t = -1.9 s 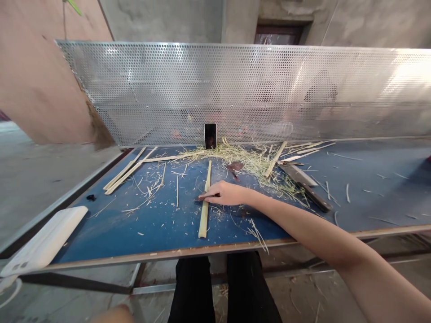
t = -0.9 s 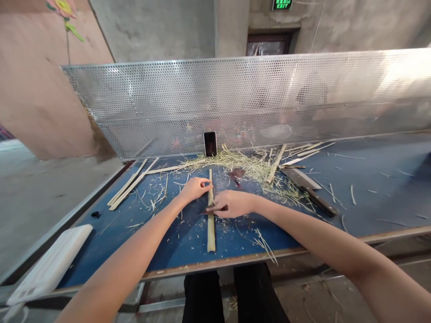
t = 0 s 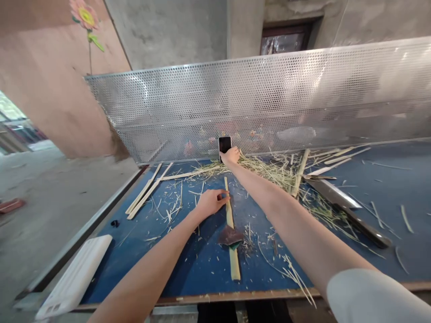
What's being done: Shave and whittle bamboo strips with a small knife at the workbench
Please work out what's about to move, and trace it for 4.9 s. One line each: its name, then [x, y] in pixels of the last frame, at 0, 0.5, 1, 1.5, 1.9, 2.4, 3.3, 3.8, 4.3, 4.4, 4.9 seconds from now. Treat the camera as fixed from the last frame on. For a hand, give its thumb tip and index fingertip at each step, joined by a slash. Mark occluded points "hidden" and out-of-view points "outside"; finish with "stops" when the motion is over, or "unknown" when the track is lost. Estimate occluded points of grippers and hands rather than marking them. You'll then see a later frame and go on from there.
flat bamboo strip: [230, 222] [231, 223] [231, 222] [231, 221] [230, 221] [232, 222] [232, 222] [222, 220] [224, 223] [225, 224] [231, 221]
brown sandpaper piece: [230, 236] [230, 236] [230, 236] [230, 236] [232, 235] [231, 225] [235, 220] [252, 181] [250, 181] [247, 182] [235, 202]
left hand: [229, 198]/[229, 195] [229, 198]/[229, 194] [230, 198]/[229, 195] [230, 198]/[230, 195] [230, 197]/[230, 195] [230, 197]/[230, 194] [230, 197]/[228, 192] [227, 195]/[223, 198] [233, 189]/[228, 200] stops
right hand: [220, 154]/[233, 149] [220, 153]/[233, 146] [220, 153]/[233, 146] [221, 155]/[226, 149] [245, 254]/[226, 234] [235, 228]/[230, 227] [238, 221]/[247, 227] [252, 179]/[250, 181] [249, 184]/[250, 184] [248, 187]/[247, 184] [239, 207]/[230, 203]

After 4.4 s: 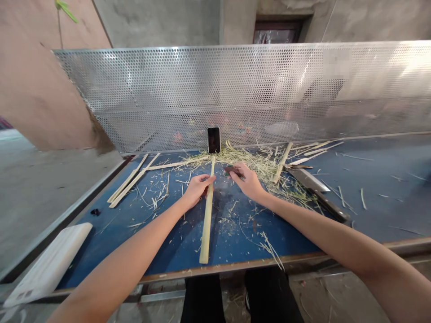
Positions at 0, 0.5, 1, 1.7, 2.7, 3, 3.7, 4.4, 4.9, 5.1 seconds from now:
brown sandpaper piece: [231, 170] [218, 188] [213, 203] [229, 183] [226, 187] stops
small red-handled knife: [240, 180] [240, 180] [240, 180] hidden [236, 163] [228, 175] [228, 172] [218, 194] [220, 200] [219, 208]
right hand: [231, 173]/[230, 171] [222, 192]/[214, 189] [218, 207]/[209, 203] [225, 190]/[219, 185] [239, 170]/[237, 168] [232, 178]/[231, 183] [233, 174]/[241, 183] [225, 194]/[219, 195] [224, 203]/[221, 207] [224, 207]/[220, 211]

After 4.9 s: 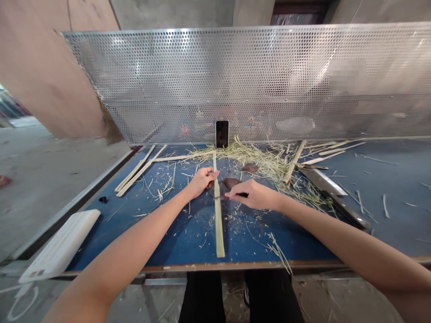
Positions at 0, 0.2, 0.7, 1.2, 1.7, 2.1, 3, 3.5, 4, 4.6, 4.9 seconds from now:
flat bamboo strip: [218, 201] [218, 201] [215, 199] [217, 201] [210, 193] [207, 189] [205, 185] [210, 178] [207, 177] stops
small red-handled knife: [226, 196] [225, 204] [225, 207] [226, 199] [221, 215] [221, 224] [219, 213] [220, 202] [220, 216] [218, 208] [216, 209]
left hand: [222, 171]/[214, 178] [223, 171]/[215, 177] [223, 171]/[215, 176] [224, 172]/[216, 178] [216, 166]/[210, 172] [210, 164]/[206, 171] [204, 160]/[206, 165] [216, 166]/[213, 164] [211, 167]/[209, 160] stops
right hand: [230, 199]/[227, 203] [230, 204]/[225, 207] [230, 205]/[225, 208] [230, 200]/[226, 204] [227, 214]/[222, 217] [227, 222]/[221, 224] [225, 215]/[222, 218] [225, 204]/[222, 205] [224, 213]/[222, 216] [222, 211]/[222, 213] [222, 209]/[220, 211]

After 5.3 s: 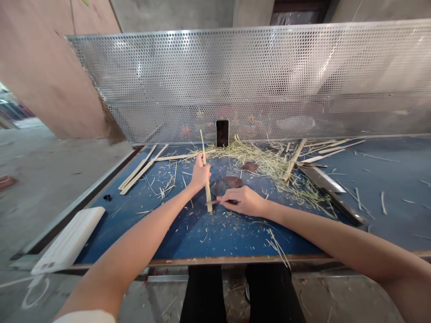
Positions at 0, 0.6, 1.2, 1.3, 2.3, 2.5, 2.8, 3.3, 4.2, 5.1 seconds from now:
flat bamboo strip: [206, 174] [205, 174] [205, 172] [205, 172] [202, 188] [203, 187] [214, 185] [218, 193] stops
brown sandpaper piece: [233, 182] [233, 182] [233, 182] [233, 182] [233, 180] [233, 180] [233, 174] [219, 185] [218, 194] [218, 196]
small red-handled knife: [218, 202] [217, 202] [217, 210] [217, 210] [259, 176] stops
left hand: [210, 166]/[208, 158] [210, 166]/[208, 158] [209, 166]/[207, 157] [209, 165]/[207, 157] [211, 164]/[218, 172] [213, 165]/[215, 170] [212, 163]/[211, 168] [218, 168]/[213, 175] stops
right hand: [222, 204]/[219, 205] [221, 204]/[219, 206] [221, 210]/[219, 211] [221, 210]/[219, 211] [224, 184]/[231, 178] [227, 184]/[233, 180] [228, 175]/[231, 173] [214, 185]/[217, 186] [212, 198]/[212, 197] [216, 198]/[212, 193]

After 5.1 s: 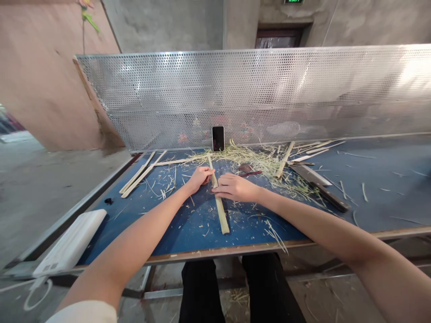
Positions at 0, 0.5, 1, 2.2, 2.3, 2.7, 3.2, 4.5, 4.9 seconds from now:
right hand: [216, 195]/[212, 191] [215, 195]/[217, 198] [216, 196]/[220, 201] [218, 201]/[218, 206] [218, 196]/[218, 201] [217, 193]/[216, 198] [218, 201]/[215, 205] [220, 195]/[226, 200] [219, 198]/[219, 203]

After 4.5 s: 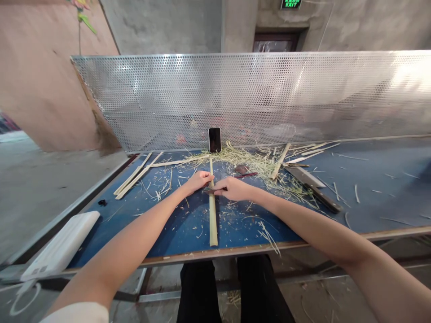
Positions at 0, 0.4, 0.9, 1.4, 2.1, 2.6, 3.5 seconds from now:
brown sandpaper piece: [214, 190] [213, 191] [209, 203] [204, 224] [203, 206] [206, 202] [220, 170]
right hand: [215, 196]/[221, 202] [214, 200]/[214, 205] [211, 207]/[210, 213] [208, 222]/[209, 227] [211, 206]/[208, 212] [210, 207]/[208, 210] [236, 177]/[239, 178]

